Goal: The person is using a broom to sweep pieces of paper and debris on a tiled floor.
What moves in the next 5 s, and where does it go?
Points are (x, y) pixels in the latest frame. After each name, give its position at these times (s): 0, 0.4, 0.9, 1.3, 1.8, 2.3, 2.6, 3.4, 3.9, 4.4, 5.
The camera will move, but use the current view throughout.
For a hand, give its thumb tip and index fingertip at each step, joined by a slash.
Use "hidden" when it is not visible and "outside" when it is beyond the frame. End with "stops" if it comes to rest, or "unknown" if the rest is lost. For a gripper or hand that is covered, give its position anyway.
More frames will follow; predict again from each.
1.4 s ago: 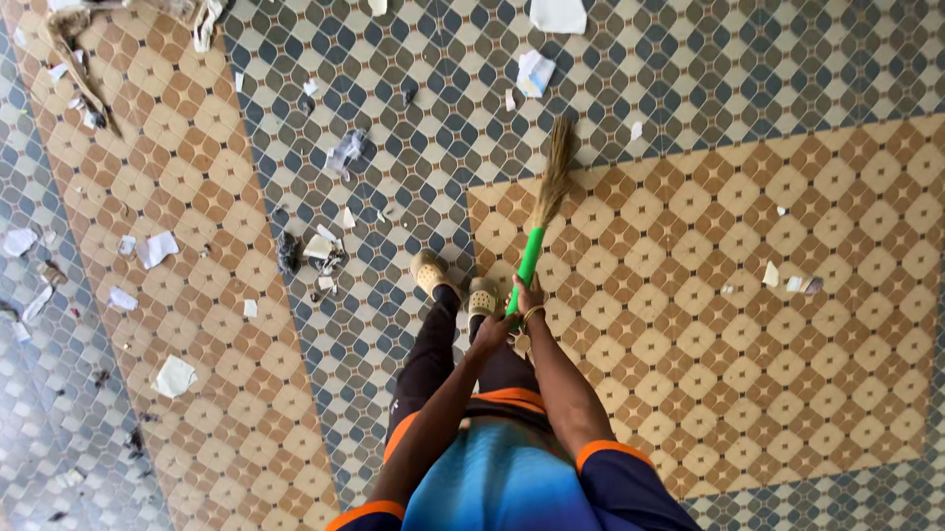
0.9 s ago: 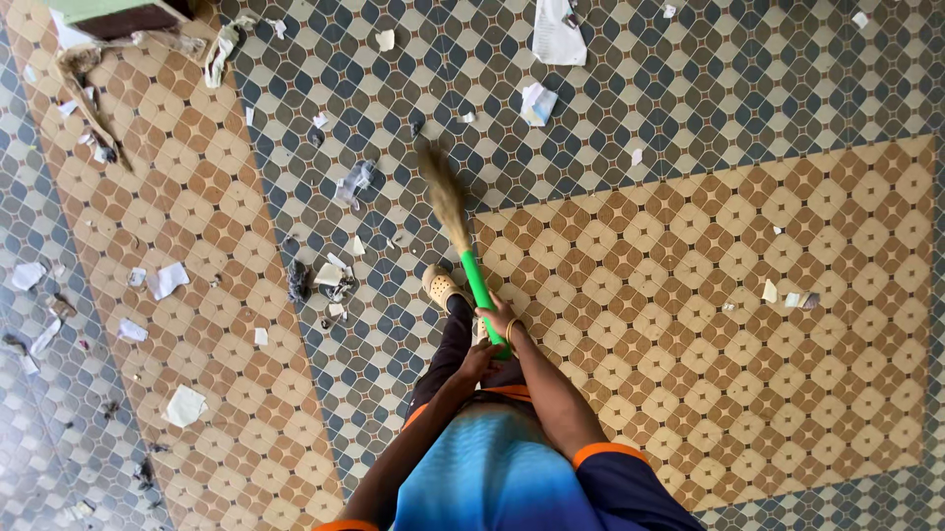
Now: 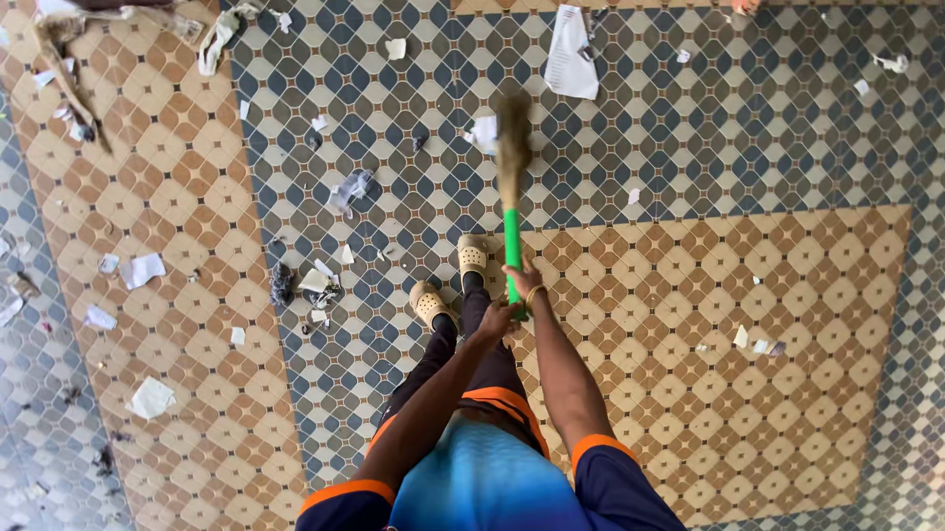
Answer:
straw broom with green handle: (511, 211) (408, 214) (434, 222) (317, 259) (282, 263) (260, 322) (217, 321) (243, 180) (211, 98) (320, 8) (146, 45)
crumpled white and blue paper: (484, 134) (346, 157) (301, 168) (249, 186) (227, 204) stops
crumpled grey-blue wrapper: (351, 190) (351, 190) (351, 190) (351, 190) (351, 190) (351, 190) (120, 331) (250, 281) stops
left hand: (521, 299)/(528, 307) (454, 314)/(458, 315) (446, 300)/(457, 303) (355, 324)/(367, 331) (340, 355)/(348, 358) (304, 374)/(322, 379) (290, 364)/(308, 364) (275, 232)/(297, 236) (305, 164)/(321, 175) (331, 84)/(350, 109) (230, 107)/(250, 115)
right hand: (498, 263)/(522, 242) (416, 278)/(429, 249) (418, 268)/(440, 248) (321, 305)/(334, 281) (307, 327)/(322, 296) (272, 359)/(279, 350) (246, 358)/(253, 331) (249, 221)/(263, 207) (253, 150)/(274, 128) (303, 62)/(325, 59) (180, 103)/(206, 75)

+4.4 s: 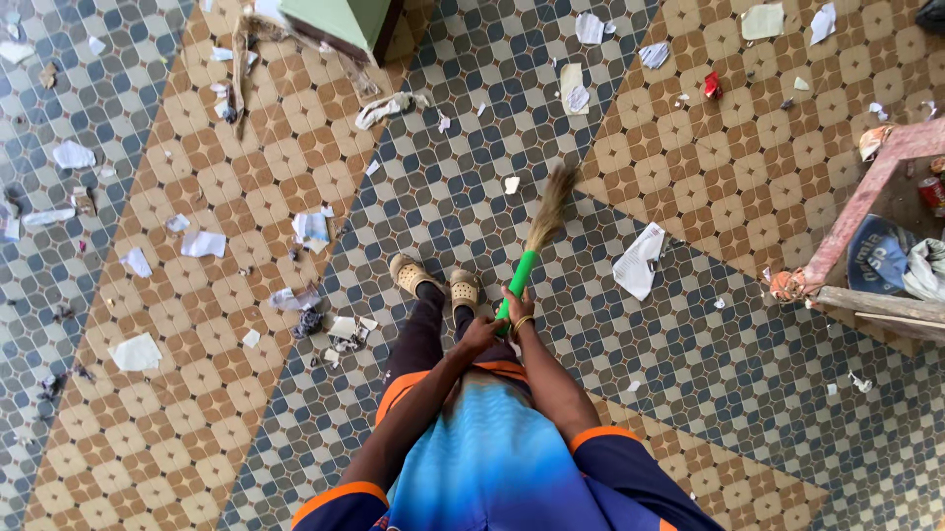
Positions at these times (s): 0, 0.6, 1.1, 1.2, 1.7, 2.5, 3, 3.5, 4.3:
straw broom with green handle: (529, 252) (395, 213) (445, 167) (451, 160) (366, 145) (402, 141) (347, 113) (282, 120) (237, 43)
twisted white rag: (390, 108) (390, 108) (390, 108) (390, 108) (306, 58) (256, 60) (216, 49) (188, 59) (96, 54)
small square cream paper scrap: (511, 184) (511, 184) (511, 184) (511, 184) (309, 89) (367, 154) stops
long brown cloth strip: (248, 25) (248, 25) (248, 25) (248, 25) (248, 25) (248, 25) (248, 25) outside outside
left hand: (513, 313)/(512, 328) (437, 296)/(445, 304) (446, 265)/(451, 275) (445, 238)/(451, 252) (412, 220)/(419, 234) (437, 193)/(448, 202) (437, 194)/(447, 201) (331, 162)/(356, 168) (278, 102)/(301, 108)
right hand: (496, 277)/(507, 272) (399, 268)/(418, 241) (426, 225)/(446, 210) (425, 207)/(441, 197) (370, 193)/(379, 186) (399, 183)/(410, 168) (384, 168)/(396, 152) (301, 166)/(314, 151) (250, 96)/(277, 79)

